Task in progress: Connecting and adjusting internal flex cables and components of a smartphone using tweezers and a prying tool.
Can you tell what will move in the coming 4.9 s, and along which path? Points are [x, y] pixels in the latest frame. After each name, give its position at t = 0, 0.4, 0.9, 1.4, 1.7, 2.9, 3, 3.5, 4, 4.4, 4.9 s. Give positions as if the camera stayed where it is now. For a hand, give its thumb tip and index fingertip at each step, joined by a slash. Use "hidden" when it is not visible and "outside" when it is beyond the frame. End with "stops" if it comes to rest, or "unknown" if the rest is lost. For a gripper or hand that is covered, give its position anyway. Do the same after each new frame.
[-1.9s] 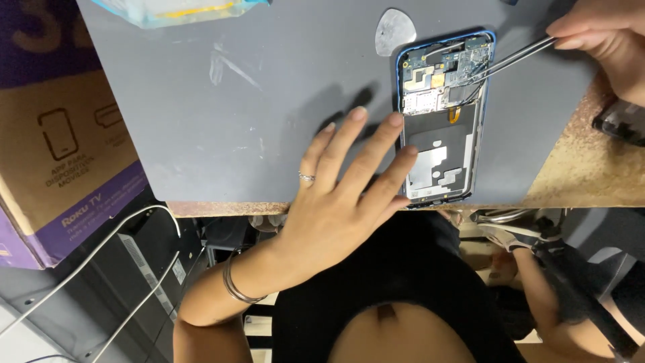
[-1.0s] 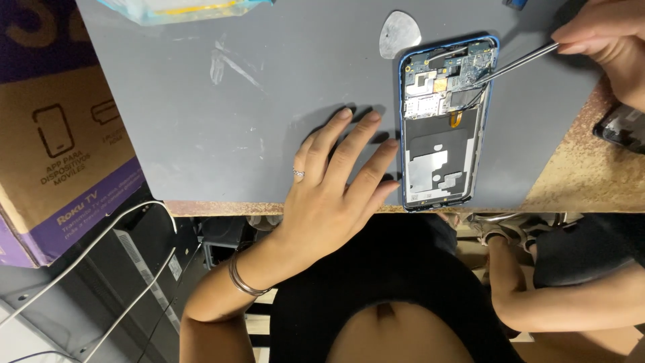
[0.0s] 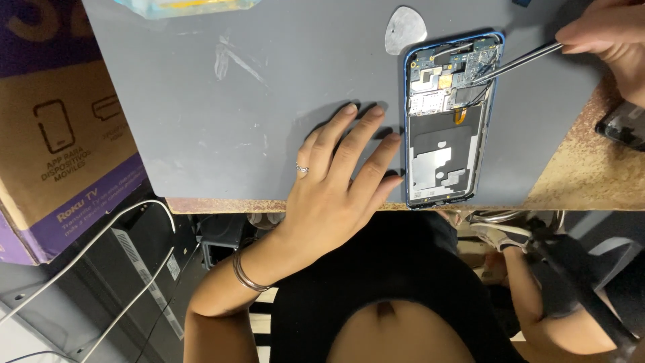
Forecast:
metal tweezers: [534, 54] [529, 59] [502, 150] [497, 161] [495, 171] [468, 112] stops
left hand: [402, 169]/[395, 140] [401, 171]/[392, 142] [427, 181]/[434, 162] [433, 190]/[442, 184] [429, 189]/[434, 184] [398, 162]/[393, 125] [398, 162]/[393, 125] [393, 160]/[391, 129] [397, 160]/[391, 131] [398, 159]/[392, 131] [402, 157]/[395, 124]
right hand: [572, 46]/[560, 35] [565, 56]/[557, 41] [527, 150]/[512, 131] [529, 157]/[515, 146] [525, 173]/[508, 152] [497, 116]/[490, 99] [497, 112]/[490, 100] [493, 112]/[491, 100] [500, 113]/[494, 102] [499, 114]/[495, 105] [492, 114]/[492, 106]

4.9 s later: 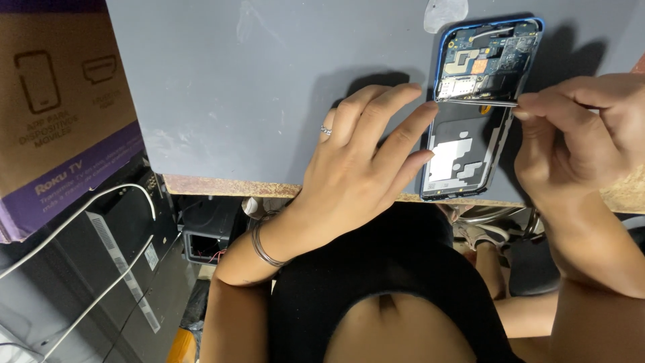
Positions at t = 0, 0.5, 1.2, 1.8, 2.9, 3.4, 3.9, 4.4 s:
metal tweezers: [500, 104] [504, 106] [514, 103] [507, 97] [504, 98] [504, 97] [504, 102] [517, 102]
left hand: [428, 145]/[428, 109] [426, 146]/[447, 103] [430, 142]/[452, 99] [424, 143]/[424, 99] [423, 143]/[421, 103] [420, 140]/[424, 101] [439, 150]/[455, 101] [439, 149]/[467, 101]
right hand: [528, 104]/[524, 98] [532, 111]/[528, 96] [547, 98]/[539, 92] [529, 89]/[531, 89] [524, 93]/[533, 93] [524, 90]/[531, 91] [538, 98]/[531, 98] [545, 94]/[538, 90]

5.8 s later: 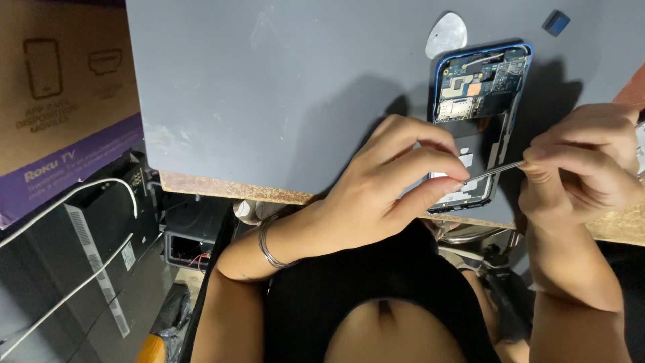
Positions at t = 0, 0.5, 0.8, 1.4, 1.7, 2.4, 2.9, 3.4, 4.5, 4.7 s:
metal tweezers: [506, 167] [504, 174] [503, 175] [504, 180] [503, 184] [496, 197] [486, 204] [489, 208] [488, 127] [488, 129]
left hand: [456, 180]/[463, 171] [454, 185]/[465, 186] [451, 189]/[461, 188] [459, 199]/[460, 198] [462, 204]/[462, 205] [473, 211]/[466, 221] [472, 211]/[465, 222] [473, 222]/[469, 223] [426, 170]/[423, 165] [421, 171]/[421, 165]
right hand: [531, 155]/[529, 153] [524, 165]/[524, 159] [526, 165]/[523, 163] [527, 170]/[522, 166] [527, 175]/[521, 167] [511, 184]/[506, 179] [503, 191]/[496, 184] [510, 200]/[498, 189] [510, 120]/[512, 120] [510, 118]/[510, 121]

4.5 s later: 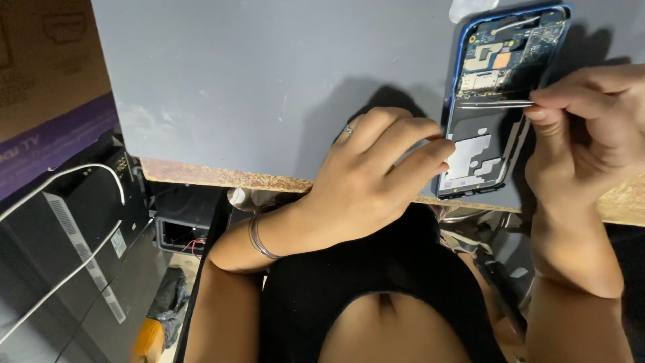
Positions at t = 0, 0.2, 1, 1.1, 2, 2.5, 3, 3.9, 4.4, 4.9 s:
metal tweezers: [512, 104] [514, 108] [512, 107] [512, 107] outside outside [466, 209] [565, 69] stops
black phone screen assembly: outside outside outside outside outside outside [475, 210] [449, 225] [492, 241] [458, 271]
black cleaning brush: hidden hidden hidden hidden outside outside outside outside [583, 148] [565, 144]
left hand: [446, 153]/[443, 148] [441, 154]/[441, 148] [428, 148]/[436, 146] [425, 147]/[436, 146] [483, 182]/[466, 170] [483, 207]/[481, 186] [455, 257]/[490, 127] [448, 236]/[482, 191] [455, 230]/[496, 193] [443, 263]/[479, 222]
right hand: [538, 95]/[539, 95] [536, 93]/[535, 96] [525, 89]/[527, 95] [525, 91]/[528, 94] outside outside [430, 294]/[537, 278] outside outside [644, 202]/[595, 154]

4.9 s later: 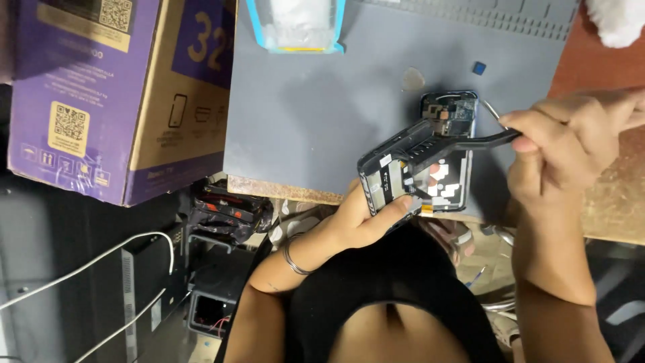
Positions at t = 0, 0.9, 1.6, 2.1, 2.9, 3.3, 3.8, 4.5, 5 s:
metal tweezers: [493, 111] [493, 111] [493, 111] [496, 123] [547, 269] [508, 275] [530, 310] [549, 319] [555, 318]
black phone screen assembly: [401, 167] [441, 220] [429, 237] [380, 183] [398, 194] [399, 205] [421, 203] [431, 207] [437, 206]
black cleaning brush: [482, 142] [503, 244] [598, 89] [567, 91] stops
left hand: [408, 196]/[428, 174] [427, 224]/[445, 199] [432, 215]/[451, 214] [386, 192]/[387, 143] [409, 191]/[421, 164] [414, 207]/[426, 175] [436, 203]/[444, 179] [440, 203]/[453, 183] [450, 203]/[456, 183]
right hand: [519, 154]/[497, 143] [573, 236]/[529, 200] [640, 96]/[612, 105] [509, 126]/[520, 121] [532, 270]/[511, 252] [466, 257]/[489, 246] [474, 265]/[495, 271] [482, 268]/[519, 278] [489, 265]/[526, 273]

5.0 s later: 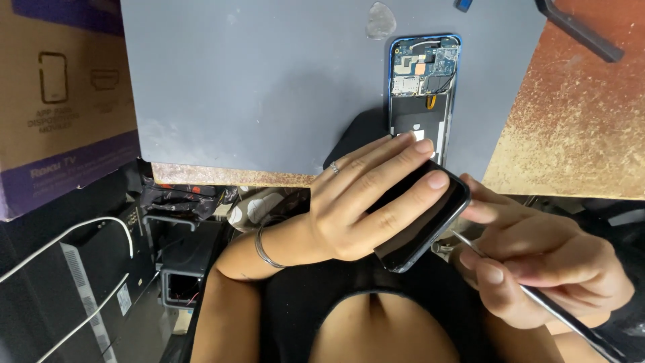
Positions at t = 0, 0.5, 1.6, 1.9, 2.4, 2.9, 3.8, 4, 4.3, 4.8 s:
metal tweezers: [542, 300] [555, 297] [505, 301] [508, 293] [521, 298] [507, 300] [510, 294] [503, 294] [519, 288] [522, 298]
black phone screen assembly: [414, 212] [420, 213] [425, 213] [422, 211] [428, 214] stops
left hand: [431, 201]/[439, 176] [441, 202]/[447, 180] [435, 205]/[447, 179] [435, 202]/[443, 175] [444, 203]/[453, 180] [442, 198]/[457, 181] [441, 201]/[461, 179] [443, 199]/[463, 178] [447, 202]/[459, 181] [443, 202]/[457, 179]
right hand: [477, 263]/[522, 276] [495, 275]/[519, 280] [473, 269]/[497, 283] [476, 262]/[505, 276] [489, 271]/[510, 270] [482, 267]/[521, 281] [478, 263]/[507, 270] [476, 257]/[499, 273] [483, 258]/[509, 263] [478, 258]/[513, 279]

